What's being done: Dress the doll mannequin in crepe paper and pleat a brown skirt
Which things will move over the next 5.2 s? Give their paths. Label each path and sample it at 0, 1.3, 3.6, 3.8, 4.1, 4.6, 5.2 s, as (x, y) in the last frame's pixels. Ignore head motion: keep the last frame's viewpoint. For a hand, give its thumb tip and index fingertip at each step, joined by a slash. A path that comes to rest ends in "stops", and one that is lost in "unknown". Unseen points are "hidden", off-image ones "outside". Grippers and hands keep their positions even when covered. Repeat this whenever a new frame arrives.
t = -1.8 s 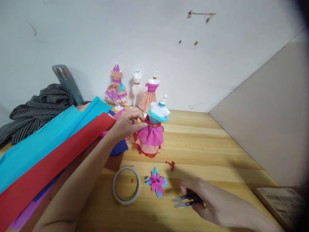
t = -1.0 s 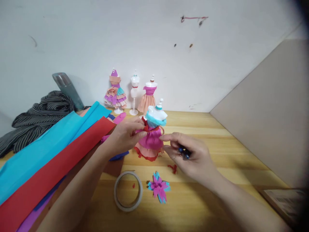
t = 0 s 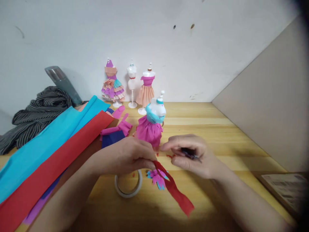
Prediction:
dark blue thread snips: (189, 154) (191, 162) hidden hidden (155, 164) (156, 164) (171, 161)
narrow red crepe paper strip: (171, 186) (163, 147) (146, 180) (146, 184) (146, 184) (143, 179) (150, 172)
left hand: (155, 167)/(153, 173) (149, 150)/(149, 149) (141, 165)/(129, 171) (140, 164)/(130, 171) (139, 165)/(130, 171) (139, 162)/(127, 168) (142, 168)/(135, 179)
right hand: (168, 158)/(163, 155) (180, 144)/(174, 147) unknown

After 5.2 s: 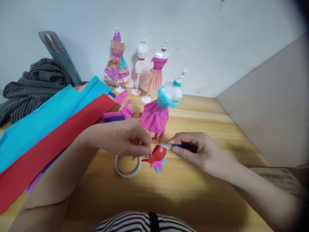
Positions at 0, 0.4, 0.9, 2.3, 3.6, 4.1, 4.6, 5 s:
dark blue thread snips: (177, 146) (186, 145) (190, 152) hidden (190, 167) stops
narrow red crepe paper strip: (157, 154) (171, 148) (167, 157) (184, 145) (159, 121) (158, 110) stops
left hand: (149, 150)/(142, 160) (170, 152)/(163, 159) (169, 160)/(161, 168) (185, 168)/(166, 175) (139, 112)/(129, 118) (144, 95)/(136, 101) (144, 94)/(144, 100) (154, 91)/(148, 97)
right hand: (167, 149)/(169, 155) (177, 144)/(173, 147) (193, 151)/(179, 151) (188, 151)/(179, 153) (169, 128)/(170, 136) (166, 117)/(168, 122) (167, 114)/(171, 120) (169, 114)/(170, 119)

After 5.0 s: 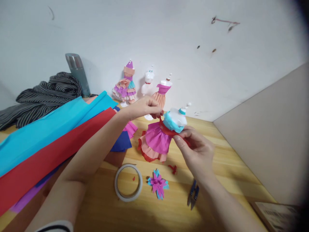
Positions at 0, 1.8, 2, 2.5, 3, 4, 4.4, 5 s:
narrow red crepe paper strip: (167, 130) (166, 128) (166, 128) (166, 127) (168, 128) (164, 122) (164, 121) (170, 123)
doll mannequin with turquoise top and magenta skirt: (164, 132) (162, 132) (163, 132) (162, 131) (162, 132) (155, 121) (151, 121) (153, 122)
right hand: (175, 136)/(176, 142) (174, 130)/(170, 129) (174, 129)/(171, 129) (174, 127)/(176, 132) (176, 129)/(177, 136) (172, 130)/(167, 126) (175, 127)/(173, 118) (169, 127)/(169, 129)

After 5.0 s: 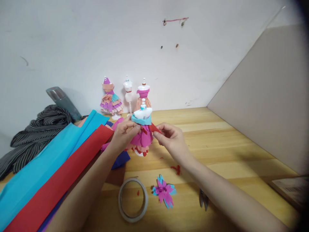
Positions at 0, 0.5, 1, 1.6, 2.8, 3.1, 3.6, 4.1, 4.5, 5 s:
narrow red crepe paper strip: (153, 129) (150, 130) (154, 133) (146, 130) (144, 130) (144, 130) (145, 130) (145, 130) (146, 130) (151, 130)
left hand: (140, 126)/(139, 135) (140, 126)/(138, 136) (140, 127)/(138, 136) (139, 128)/(136, 137) (131, 123)/(128, 130) (133, 119)/(126, 126) (140, 117)/(132, 120) (127, 111)/(126, 118) (141, 152)/(140, 156) (149, 146)/(146, 150)
right hand: (152, 133)/(154, 134) (152, 135)/(146, 132) (154, 137)/(149, 129) (150, 132)/(151, 140) (152, 131)/(154, 137) (152, 132)/(154, 137) (151, 134)/(153, 137) (152, 132)/(154, 137) (151, 131)/(154, 137) (150, 132)/(153, 139)

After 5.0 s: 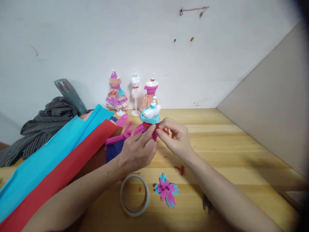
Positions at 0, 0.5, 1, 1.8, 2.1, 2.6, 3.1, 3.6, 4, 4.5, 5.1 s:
narrow red crepe paper strip: (158, 128) (155, 127) (154, 127) (155, 127) (154, 127) (155, 130) (156, 128) (152, 129) (153, 129) (154, 128) (151, 128)
left hand: (155, 143)/(151, 147) (153, 137)/(156, 133) (147, 133)/(153, 133) (150, 141)/(156, 136) (149, 135)/(155, 133) (153, 140)/(157, 137) (152, 136)/(155, 136) (152, 137)/(154, 137) (151, 142)/(154, 143) stops
right hand: (158, 130)/(160, 137) (157, 131)/(158, 138) (162, 127)/(160, 135) (159, 130)/(160, 137) (159, 131)/(159, 138) (160, 134)/(155, 132) (160, 132)/(159, 128) (157, 134)/(161, 121) (157, 134)/(160, 131) (160, 133)/(161, 130) (156, 133)/(152, 132)

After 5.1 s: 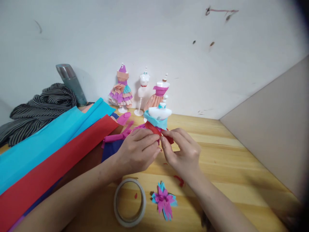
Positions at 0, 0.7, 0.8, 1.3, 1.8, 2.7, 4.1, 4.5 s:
left hand: (158, 147)/(160, 151) (154, 143)/(156, 146) (155, 144)/(156, 146) (153, 142)/(155, 145) (151, 139)/(150, 147) (151, 139)/(150, 145) (151, 142)/(150, 146) (152, 142)/(150, 145)
right hand: (164, 138)/(160, 137) (165, 138)/(165, 143) (166, 138)/(166, 143) (167, 136)/(168, 141) (166, 137)/(167, 141) (168, 136)/(168, 142) (169, 141)/(159, 132) (169, 140)/(162, 127)

